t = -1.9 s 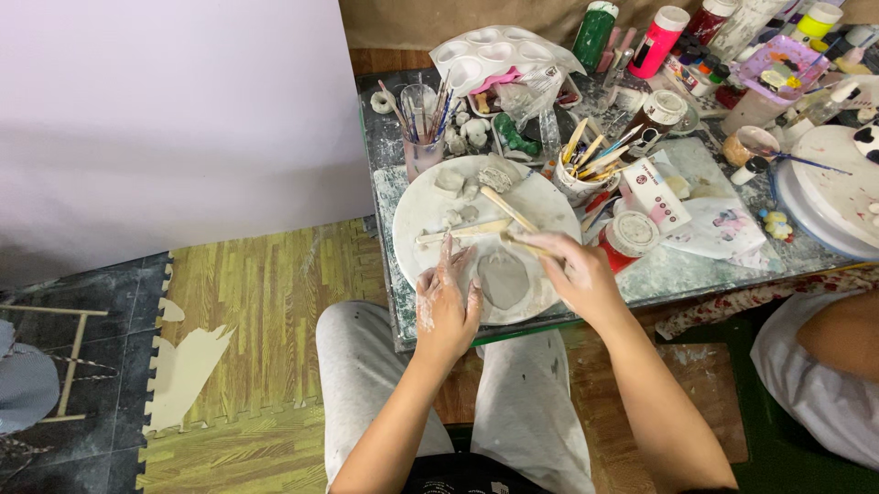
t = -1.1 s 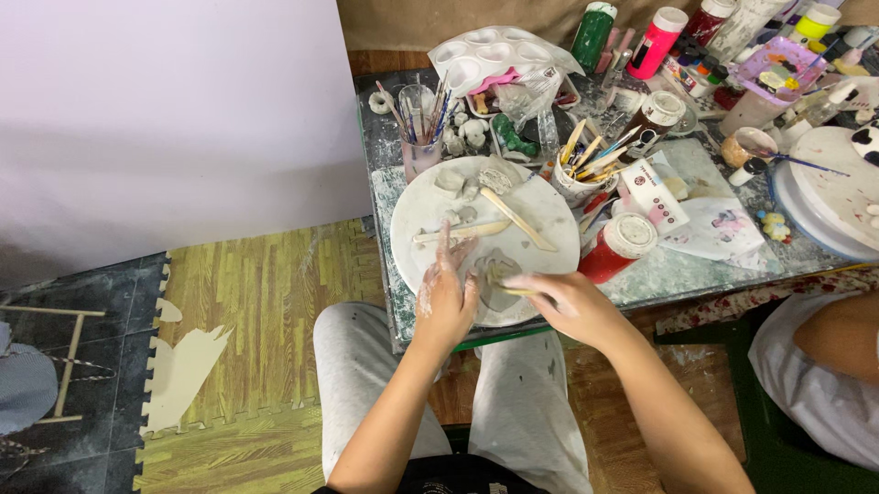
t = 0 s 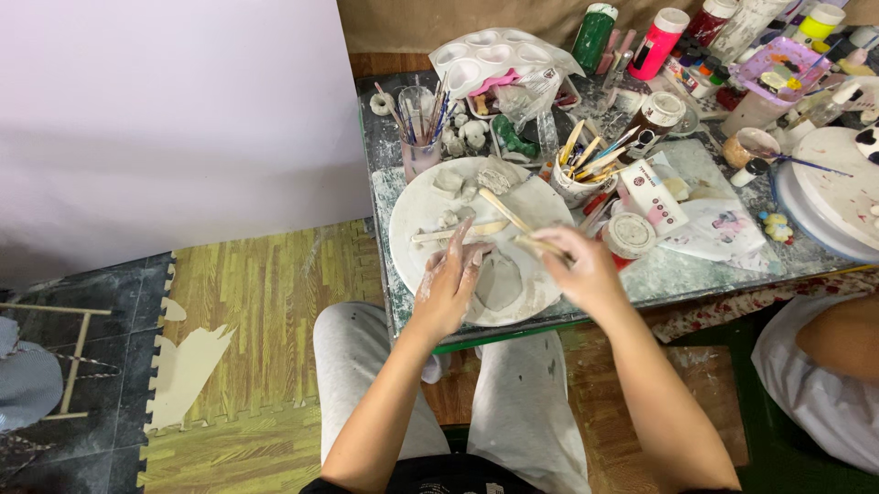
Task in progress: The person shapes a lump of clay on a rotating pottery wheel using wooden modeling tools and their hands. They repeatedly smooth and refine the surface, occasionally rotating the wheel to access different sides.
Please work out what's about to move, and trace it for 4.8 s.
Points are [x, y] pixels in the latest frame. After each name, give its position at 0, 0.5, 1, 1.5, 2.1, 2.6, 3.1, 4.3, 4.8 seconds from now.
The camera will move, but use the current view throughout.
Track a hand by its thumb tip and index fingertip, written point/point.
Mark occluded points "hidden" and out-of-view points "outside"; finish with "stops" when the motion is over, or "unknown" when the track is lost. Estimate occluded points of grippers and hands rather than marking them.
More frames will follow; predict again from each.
round yellow sponge: [540, 247] [547, 262] [558, 288] [530, 337] [541, 272] [594, 295] [548, 197] [551, 214] [551, 214]
wooden modeling tool: [511, 215] [511, 215] [511, 215] [511, 215] [511, 215] [511, 215] [511, 215] [604, 305] [566, 279]
left hand: [477, 260]/[470, 217] [476, 257]/[465, 218] [477, 260]/[464, 219] [481, 260]/[455, 217] [478, 271]/[442, 229] [464, 268]/[440, 228] [445, 264]/[428, 223] [478, 308]/[467, 265] [448, 292]/[440, 254]
right hand: [537, 253]/[529, 237] [546, 271]/[538, 250] [562, 291]/[561, 268] [537, 326]/[539, 295] [549, 273]/[548, 253] [602, 288]/[617, 264] [541, 214]/[530, 196] [579, 300]/[587, 291] [556, 284]/[554, 272]

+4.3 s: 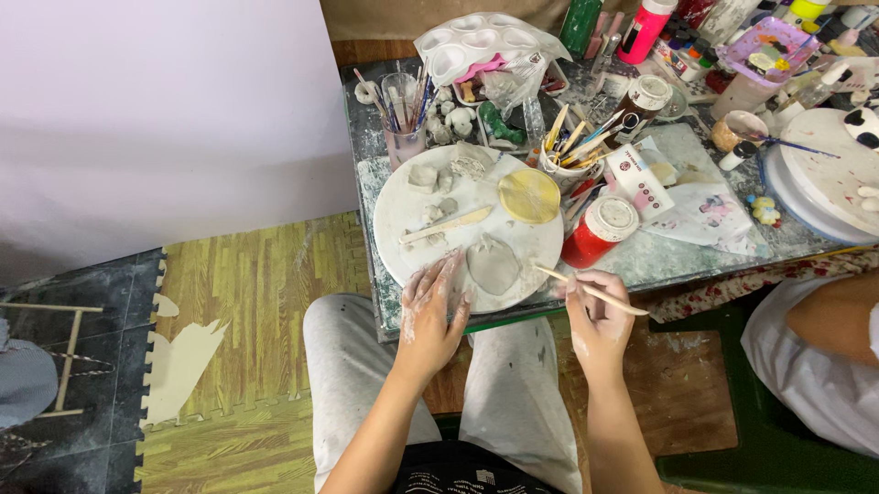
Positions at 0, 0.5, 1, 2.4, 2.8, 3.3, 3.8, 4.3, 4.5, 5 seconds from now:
wooden modeling tool: [591, 291] [553, 266] [536, 274] [556, 290] [557, 296] [562, 298] [601, 307] [545, 310] [540, 309] [548, 311]
left hand: [467, 297]/[456, 255] [438, 282]/[430, 244] [438, 280]/[429, 240] [476, 295]/[451, 251] [502, 301]/[468, 254] [509, 302]/[468, 256] [495, 311]/[469, 258] [473, 309]/[445, 260] [474, 308]/[444, 259] [466, 305]/[438, 256]
right hand: [569, 287]/[576, 278] [546, 272]/[544, 260] [526, 275]/[526, 270] [541, 292]/[546, 289] [549, 288]/[555, 286] [547, 294]/[553, 296] [586, 301]/[591, 296] [535, 319]/[533, 313] [532, 320]/[532, 316] [539, 316]/[533, 309]

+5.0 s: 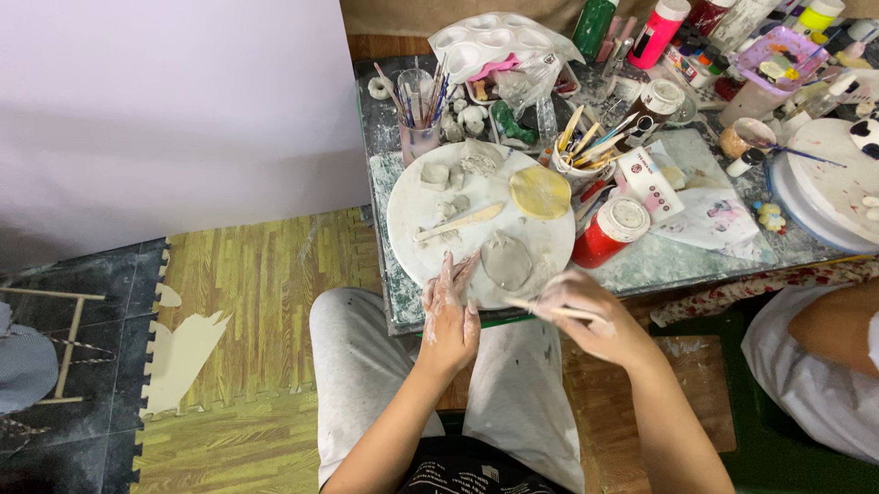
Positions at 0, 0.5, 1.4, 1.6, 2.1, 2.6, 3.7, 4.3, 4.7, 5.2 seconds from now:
wooden modeling tool: [556, 310] [600, 286] [598, 293] [596, 294] [533, 316] [518, 317] [552, 294] [556, 272] [529, 269] [551, 258]
left hand: [472, 303]/[446, 254] [492, 334]/[501, 282] [482, 313]/[473, 272] [482, 321]/[480, 292] [461, 296]/[432, 254] [464, 297]/[436, 258] [451, 299]/[440, 251] [469, 287]/[467, 233] [475, 281]/[468, 227] [470, 269]/[469, 217]
right hand: [545, 316]/[540, 308] [591, 292]/[590, 284] [596, 294]/[594, 285] [595, 299]/[594, 288] [532, 323]/[534, 315] [514, 324]/[515, 313] [542, 297]/[542, 289] [546, 277]/[545, 259] [519, 271]/[522, 261] [540, 265]/[539, 249]

